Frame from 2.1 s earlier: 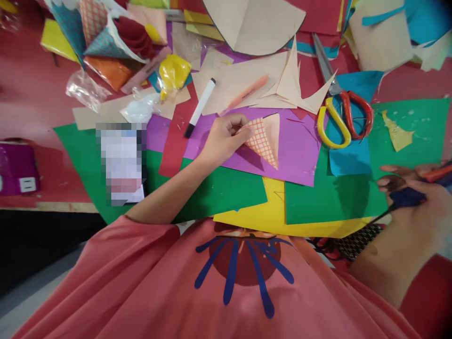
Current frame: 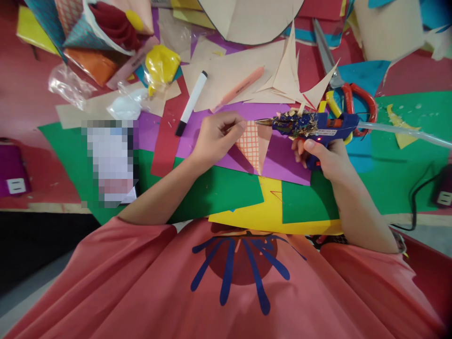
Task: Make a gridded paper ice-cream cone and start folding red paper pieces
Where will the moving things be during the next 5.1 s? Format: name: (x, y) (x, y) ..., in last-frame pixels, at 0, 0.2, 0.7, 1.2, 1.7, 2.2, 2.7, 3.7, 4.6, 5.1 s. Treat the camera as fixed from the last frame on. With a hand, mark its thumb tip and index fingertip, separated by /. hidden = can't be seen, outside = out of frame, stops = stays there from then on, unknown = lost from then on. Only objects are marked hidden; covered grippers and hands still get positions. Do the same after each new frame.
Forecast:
orange gridded paper cone: (255, 143) (254, 142) (252, 139) (251, 137) (249, 133) (247, 130) (246, 127) (242, 119) (238, 114) (237, 112)
blue hot glue gun: (321, 128) (321, 128) (319, 130) (319, 131) (317, 132) (316, 133) (316, 135) (314, 136) (312, 138) (312, 139)
left hand: (245, 121)/(235, 136) (244, 121)/(237, 134) (244, 115)/(236, 131) (242, 114)/(234, 130) (240, 110)/(232, 129) (240, 107)/(232, 126) (237, 107)/(227, 123) (233, 99)/(220, 120) (227, 100)/(217, 115) (225, 98)/(214, 113)
right hand: (302, 141)/(300, 152) (302, 141)/(300, 152) (300, 143)/(301, 154) (298, 143)/(300, 156) (297, 145)/(299, 156) (295, 145)/(297, 157) (294, 146)/(298, 157) (292, 149)/(293, 154) (291, 151)/(294, 157) (289, 152)/(296, 160)

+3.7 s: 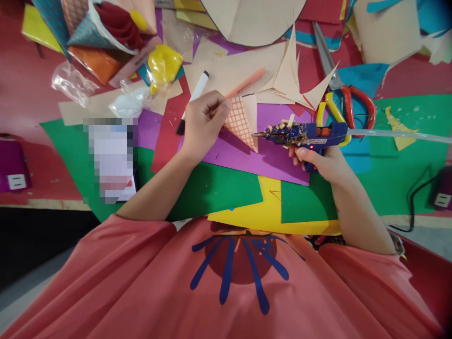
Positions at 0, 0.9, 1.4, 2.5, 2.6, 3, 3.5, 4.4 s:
orange gridded paper cone: (243, 119) (239, 114) (238, 111) (234, 107) (234, 107) (233, 107) (234, 105) (255, 155)
blue hot glue gun: (314, 136) (312, 137) (311, 138) (311, 139) (311, 139) (311, 139) (333, 142) (384, 170)
left hand: (234, 98)/(221, 119) (228, 99)/(218, 114) (227, 97)/(215, 112) (227, 88)/(209, 109) (225, 90)/(208, 109) (225, 89)/(208, 107) (222, 88)/(207, 107) (256, 134)/(245, 142)
right hand: (292, 149)/(293, 154) (291, 151)/(294, 157) (289, 151)/(295, 160) (290, 152)/(292, 158) (290, 152)/(292, 157) (289, 152)/(292, 157) (317, 155)/(308, 158) unknown

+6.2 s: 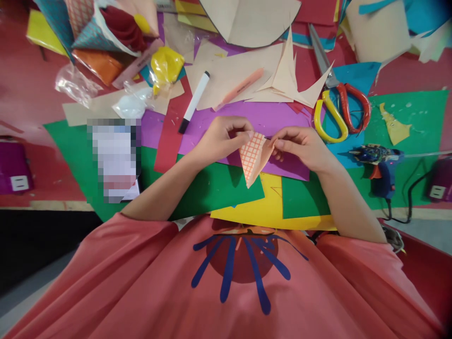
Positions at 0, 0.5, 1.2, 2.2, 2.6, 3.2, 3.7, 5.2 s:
orange gridded paper cone: (255, 155) (255, 151) (254, 153) (256, 154) (257, 153) (260, 142) stops
left hand: (251, 133)/(245, 142) (246, 135)/(245, 142) (249, 136)/(245, 145) (252, 137)/(247, 146) (253, 135)/(248, 144) (255, 121)/(251, 131) (253, 127)/(246, 137) (263, 133)/(254, 136)
right hand: (271, 144)/(269, 147) (265, 133)/(265, 141) (261, 137)/(263, 144) (261, 137)/(265, 142) (260, 133)/(265, 135) (266, 131)/(262, 127) (261, 133)/(259, 130) (259, 135)/(263, 131)

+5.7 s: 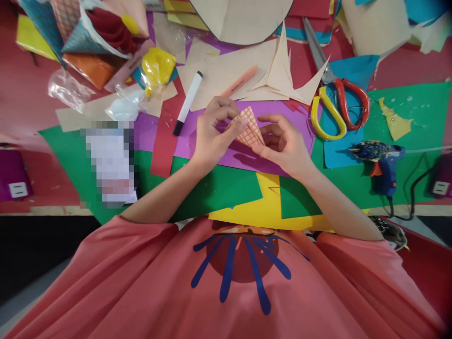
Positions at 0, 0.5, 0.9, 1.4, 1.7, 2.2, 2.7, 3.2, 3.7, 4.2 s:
orange gridded paper cone: (249, 130) (261, 124) (261, 134) (265, 130) (263, 132) (261, 132) (261, 135) (264, 138) (265, 140) (265, 142)
left hand: (247, 120)/(241, 124) (247, 119)/(237, 127) (256, 129)/(259, 120) (262, 138)/(262, 114) (257, 130)/(262, 114) (258, 134)/(261, 118) (260, 135)/(262, 116) (262, 141)/(267, 117) (259, 143)/(271, 117) (258, 142)/(273, 123)
right hand: (251, 148)/(254, 123) (268, 131)/(272, 118) (268, 137)/(270, 116) (269, 129)/(272, 113) (266, 129)/(269, 111) (266, 132)/(262, 113) (268, 134)/(261, 115) (270, 129)/(265, 122) stops

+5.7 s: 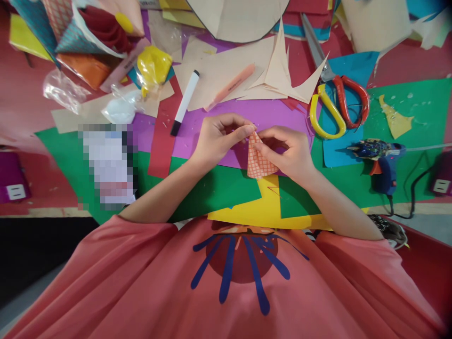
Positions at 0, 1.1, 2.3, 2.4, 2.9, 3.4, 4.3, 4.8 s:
orange gridded paper cone: (259, 158) (261, 160) (268, 148) (268, 148) (266, 148) (270, 155) (284, 119) (282, 123)
left hand: (257, 127)/(252, 131) (244, 115)/(256, 118) (256, 130)/(250, 133) (257, 130)/(248, 133) (247, 115)/(241, 130) (255, 134)/(252, 131) (246, 124)/(242, 124) (241, 126)/(249, 129)
right hand: (253, 143)/(251, 143) (249, 148)/(251, 149) (252, 151)/(253, 143) (252, 151)/(253, 143) (255, 151)/(253, 145) (255, 150)/(256, 144) (271, 127)/(271, 127) (267, 133)/(269, 131)

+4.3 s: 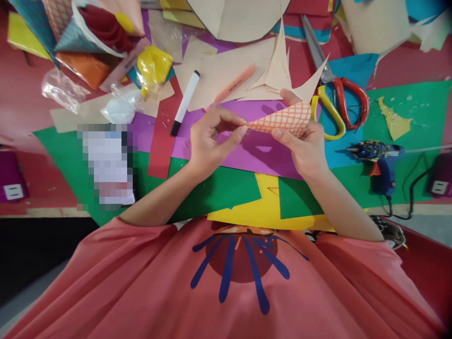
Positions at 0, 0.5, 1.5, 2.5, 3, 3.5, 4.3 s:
orange gridded paper cone: (284, 121) (282, 124) (282, 128) (289, 120) (293, 119) (295, 119) (285, 116)
left hand: (246, 125)/(242, 125) (241, 127)/(249, 129) (258, 140)/(261, 128) (246, 127)/(245, 127) (249, 126)/(239, 131) (251, 123)/(234, 144) (247, 130)/(241, 136)
right hand: (271, 128)/(271, 128) (268, 134)/(269, 131) (267, 139)/(263, 129) (276, 130)/(275, 115) (275, 129)/(274, 118) (278, 129)/(275, 119) (282, 124)/(274, 123)

